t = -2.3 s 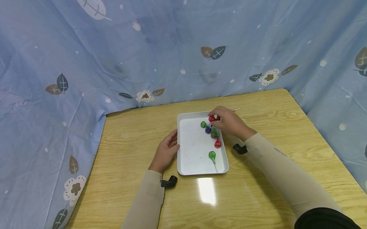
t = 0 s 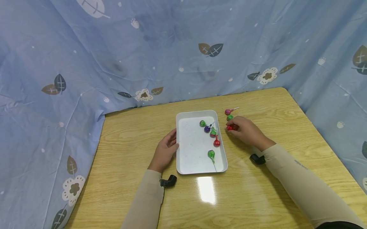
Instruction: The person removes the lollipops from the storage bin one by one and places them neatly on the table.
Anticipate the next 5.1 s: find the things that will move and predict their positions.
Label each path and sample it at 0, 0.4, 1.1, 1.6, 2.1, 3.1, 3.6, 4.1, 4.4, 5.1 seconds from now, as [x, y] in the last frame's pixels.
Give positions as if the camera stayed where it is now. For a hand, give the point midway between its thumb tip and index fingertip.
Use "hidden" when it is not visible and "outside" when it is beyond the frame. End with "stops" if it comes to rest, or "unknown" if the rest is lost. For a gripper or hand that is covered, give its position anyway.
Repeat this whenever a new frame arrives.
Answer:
right hand: [229, 129] [232, 131] [235, 131] [235, 129] [236, 128] [236, 123] [230, 122] [221, 121] [213, 123] [207, 131]

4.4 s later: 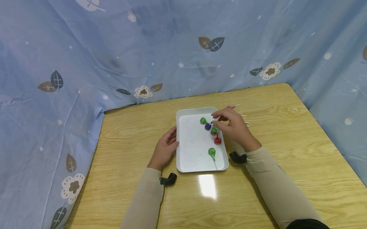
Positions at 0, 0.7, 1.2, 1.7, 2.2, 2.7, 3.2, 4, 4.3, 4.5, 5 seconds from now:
purple lollipop: [208, 127] [209, 127] [209, 128] [208, 129] [208, 128] [217, 123] [229, 122] [239, 134] [244, 138] [243, 138] [239, 133]
right hand: [214, 121] [208, 129] [209, 129] [208, 131] [207, 129] [216, 125] [227, 123] [239, 132] [244, 138] [241, 140] [239, 134]

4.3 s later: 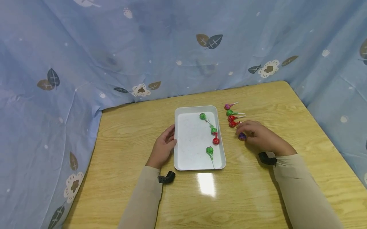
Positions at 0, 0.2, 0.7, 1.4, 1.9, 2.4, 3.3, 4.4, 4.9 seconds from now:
purple lollipop: [242, 136] [241, 136] [237, 131] [235, 128] stops
right hand: [243, 136] [239, 138] [237, 132] [235, 130] [234, 125] [221, 118] [208, 113] [200, 122] [202, 118]

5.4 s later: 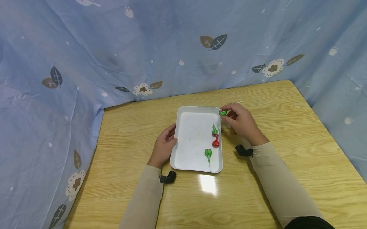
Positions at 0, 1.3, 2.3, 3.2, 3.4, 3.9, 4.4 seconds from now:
green lollipop: [223, 113] [243, 133] [240, 137] stops
right hand: [223, 114] [243, 134] [241, 139] [243, 133] [242, 131] [232, 133] [221, 139]

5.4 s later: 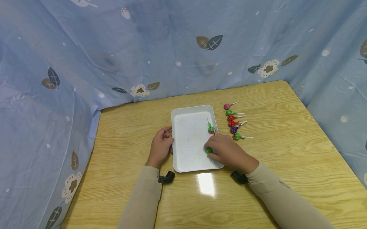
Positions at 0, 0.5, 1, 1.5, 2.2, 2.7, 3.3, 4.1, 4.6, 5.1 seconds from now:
green lollipop: [209, 151] [208, 151] [208, 150] [211, 143] [225, 134] [234, 138] [238, 143] stops
right hand: [208, 153] [207, 154] [206, 151] [209, 146] [224, 137] [234, 140] [237, 145] [237, 146] [237, 146] [237, 143]

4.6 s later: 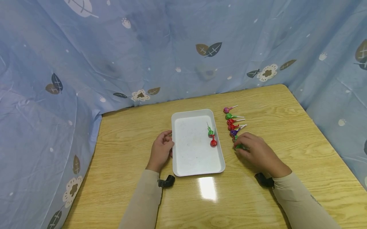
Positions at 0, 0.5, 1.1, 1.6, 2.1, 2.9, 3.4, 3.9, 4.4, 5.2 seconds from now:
right hand: [237, 149] [237, 147] [231, 144] [219, 142] [207, 144] [209, 144] [210, 145] [209, 146] [206, 145] [208, 147]

